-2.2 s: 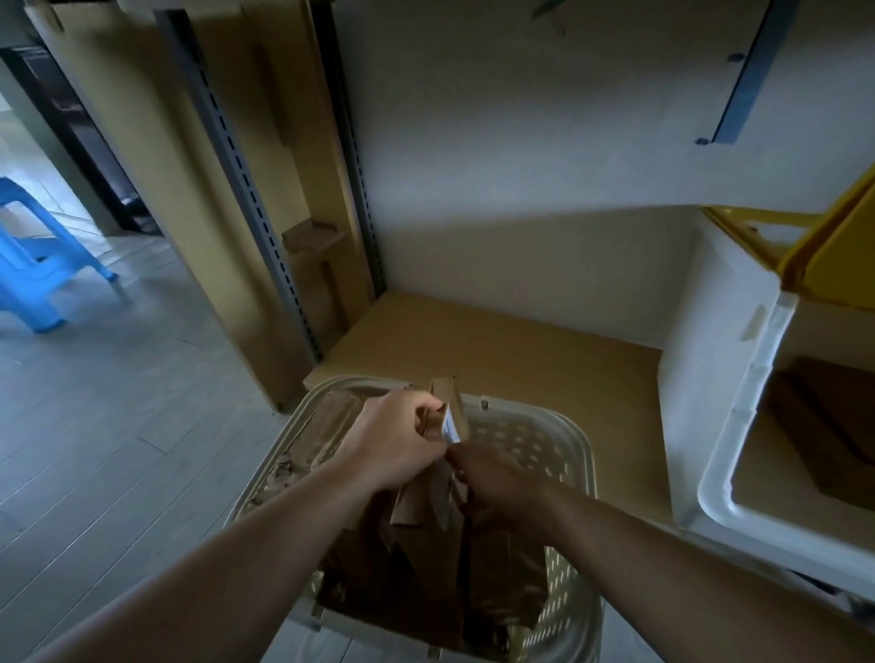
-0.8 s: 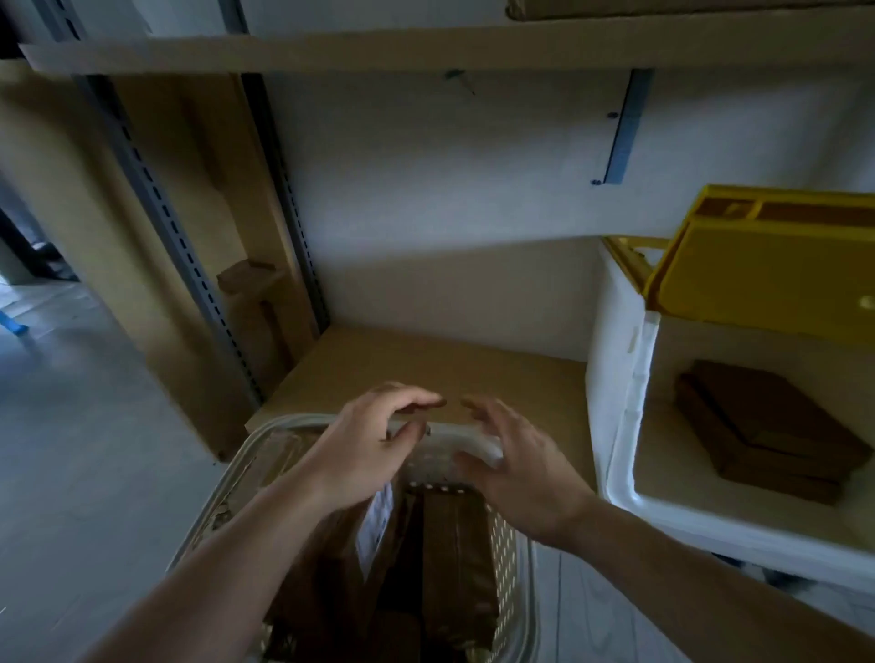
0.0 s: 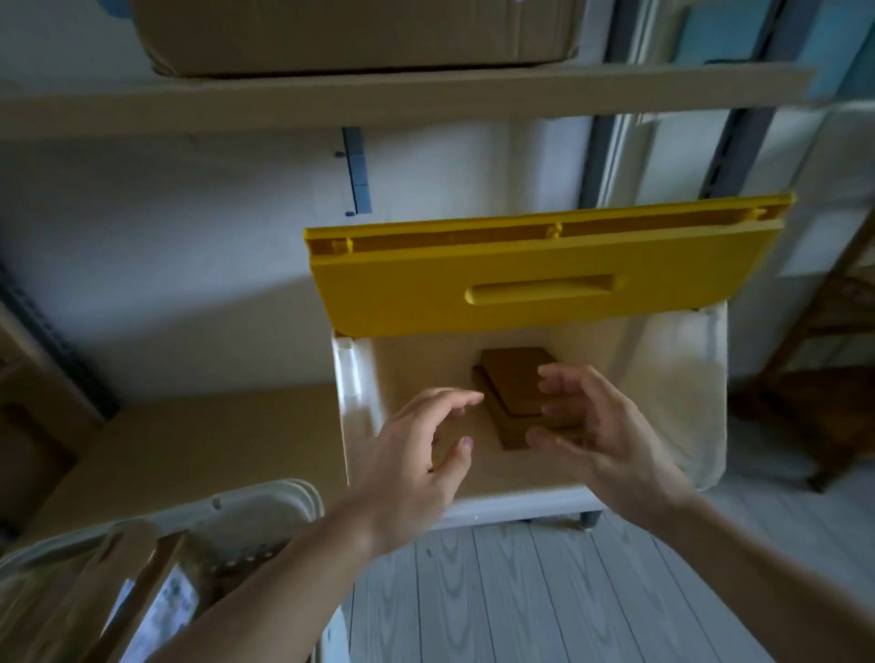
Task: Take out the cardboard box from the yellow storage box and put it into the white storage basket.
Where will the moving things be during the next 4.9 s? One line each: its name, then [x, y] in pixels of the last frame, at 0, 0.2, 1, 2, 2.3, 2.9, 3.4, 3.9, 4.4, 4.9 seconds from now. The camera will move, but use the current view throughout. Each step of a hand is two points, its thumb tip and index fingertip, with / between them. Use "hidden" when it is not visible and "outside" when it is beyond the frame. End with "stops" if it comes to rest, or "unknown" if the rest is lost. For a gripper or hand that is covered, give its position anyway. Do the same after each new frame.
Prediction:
flat brown cardboard box with label: [520, 379] [520, 379] [517, 370] [446, 491] [311, 467] [145, 442] [123, 438] [146, 428] [159, 421] [119, 406]
left hand: [468, 437]/[484, 392] [500, 410]/[514, 377] [497, 383]/[497, 384] [374, 501]/[348, 407] [228, 491]/[197, 390] [112, 461]/[34, 392] [159, 450]/[77, 374] [77, 446]/[151, 395] [87, 435]/[91, 394] [68, 427]/outside
right hand: [526, 438]/[535, 373] [539, 430]/[551, 375] [537, 385]/[543, 383] [494, 443]/[479, 429] [387, 427]/[363, 429] [209, 407]/[179, 400] [164, 419]/[134, 406] [165, 444]/[194, 392] [233, 406]/[225, 372] [206, 449]/[249, 381]

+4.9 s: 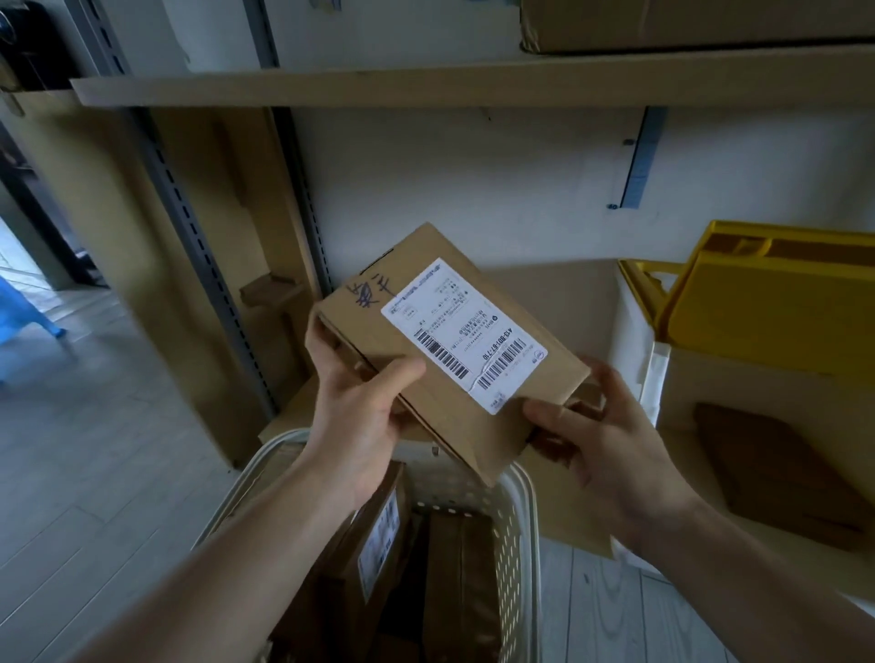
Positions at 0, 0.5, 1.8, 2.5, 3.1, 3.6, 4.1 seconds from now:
flat brown cardboard box with label: [451, 351] [464, 357] [476, 350] [450, 373] [396, 486] [383, 546] [385, 558]
left hand: [424, 359]/[363, 301] [406, 373]/[351, 293] [402, 382]/[381, 311] [385, 380]/[371, 317] [392, 455]/[399, 406] [392, 501]/[384, 512] [388, 519]/[391, 517]
right hand: [530, 417]/[548, 359] [540, 386]/[572, 305] [539, 389]/[556, 320] [506, 426]/[523, 367] [402, 525]/[404, 500] [375, 536]/[367, 528] [392, 550]/[387, 532]

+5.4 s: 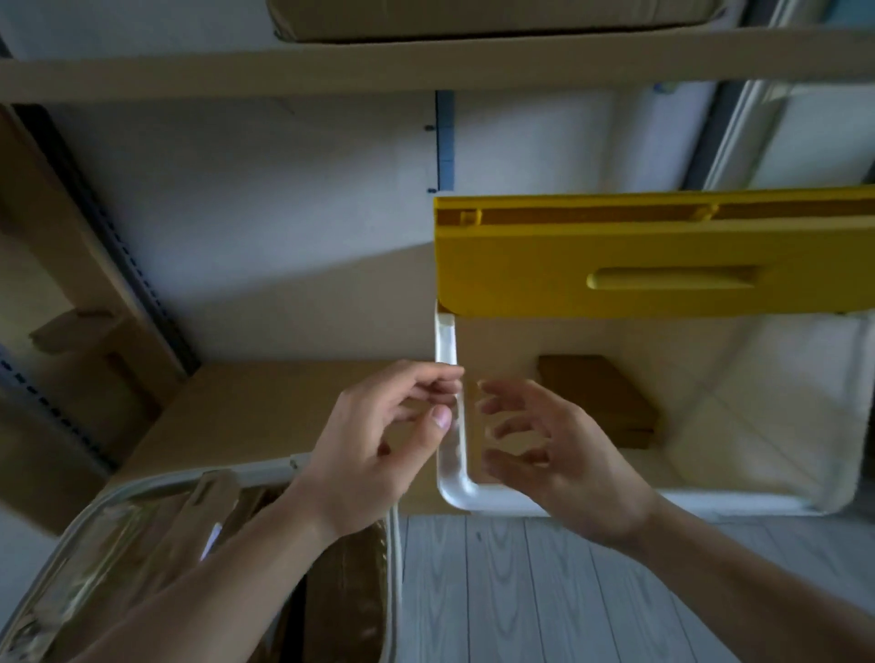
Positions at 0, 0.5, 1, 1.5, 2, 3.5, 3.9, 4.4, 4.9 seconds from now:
flat brown cardboard box with label: [597, 391] [597, 391] [597, 391] [584, 386] [615, 446] [299, 392] [291, 381] [315, 391] [308, 384]
left hand: [446, 406]/[460, 373] [596, 394]/[602, 366] [588, 391]/[575, 374] [569, 383]/[565, 384] [630, 504]/[569, 405] [217, 415]/[181, 352] [196, 423]/[192, 386] [203, 420]/[170, 363] [193, 409]/[168, 350]
right hand: [480, 455]/[479, 385] [680, 431]/[679, 357] [634, 403]/[641, 368] [608, 395]/[611, 390] [658, 419]/[655, 428] [346, 372]/[329, 361] [353, 391]/[327, 358] [367, 386]/[355, 365] [367, 388]/[361, 345]

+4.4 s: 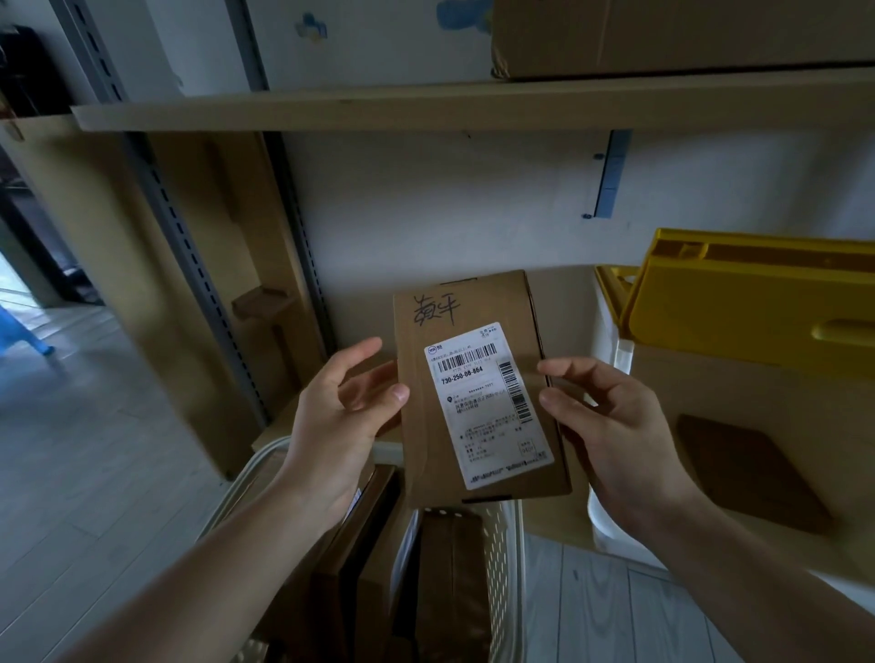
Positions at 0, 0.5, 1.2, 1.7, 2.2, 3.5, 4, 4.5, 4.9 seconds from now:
flat brown cardboard box with label: [479, 390] [476, 382] [467, 369] [467, 370] [423, 465] [395, 569] [397, 561] [398, 538] [398, 538]
left hand: [406, 395]/[384, 343] [406, 385]/[393, 332] [396, 387]/[396, 328] [388, 386]/[382, 322] [407, 420]/[394, 374] [398, 516]/[410, 512] [413, 459]/[429, 456] [591, 443]/[621, 416] [737, 460]/[735, 412]
right hand: [545, 394]/[541, 373] [547, 397]/[549, 356] [544, 386]/[545, 351] [548, 390]/[537, 341] [452, 489]/[449, 448] [392, 537]/[383, 519] [413, 515]/[425, 485] [644, 493]/[627, 432] [800, 515]/[804, 437]

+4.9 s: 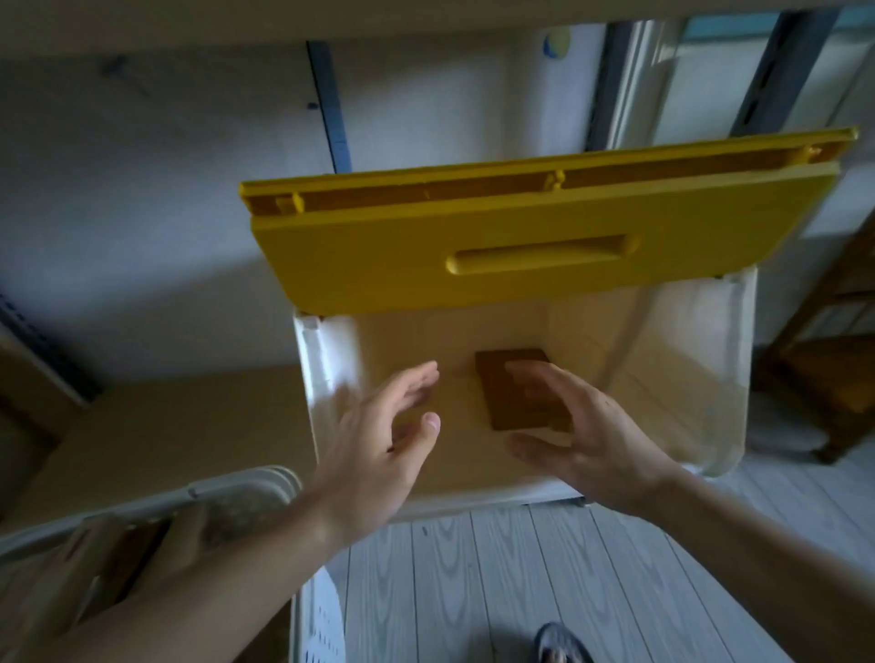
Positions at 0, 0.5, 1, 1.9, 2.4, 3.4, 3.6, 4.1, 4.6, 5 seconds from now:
flat brown cardboard box with label: [517, 388] [517, 388] [516, 390] [373, 486] [186, 489] [60, 442] [59, 450] [60, 452] outside outside
left hand: [439, 409]/[439, 358] [513, 384]/[493, 364] [511, 392]/[494, 396] [315, 486]/[332, 463] [25, 475]/[100, 541] outside outside outside outside outside
right hand: [502, 439]/[506, 361] [545, 387]/[558, 367] [538, 387]/[550, 393] [447, 444]/[452, 501] [244, 408]/[292, 471] [178, 424]/[150, 416] [173, 424]/[159, 409] [176, 424]/[166, 389] [158, 410]/[160, 383] [126, 405]/[121, 384]

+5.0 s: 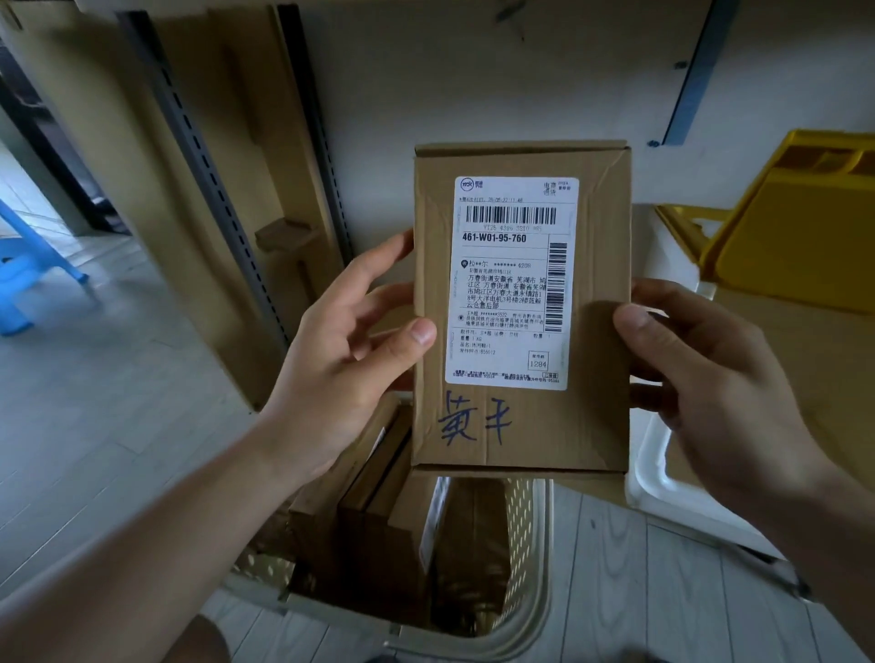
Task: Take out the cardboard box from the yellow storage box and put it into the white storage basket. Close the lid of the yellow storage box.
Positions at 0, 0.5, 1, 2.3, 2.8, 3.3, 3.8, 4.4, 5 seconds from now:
flat brown cardboard box with label: [521, 309] [522, 316] [457, 381] [455, 480] [447, 484] [554, 441] stops
yellow storage box lid: [807, 226] [807, 226] [807, 226] [807, 226] [807, 226] [807, 226] [807, 226] [807, 226] outside
left hand: [425, 326]/[404, 247] [432, 329]/[428, 264] [427, 340]/[413, 298] [457, 468]/[453, 475] [451, 417]/[472, 397] [577, 347]/[595, 297] outside/[845, 302] outside outside
right hand: [635, 314]/[597, 294] [629, 315]/[595, 305] [521, 397]/[530, 360] [451, 499]/[444, 464] [458, 466]/[467, 397] [646, 404]/[666, 311] outside outside outside

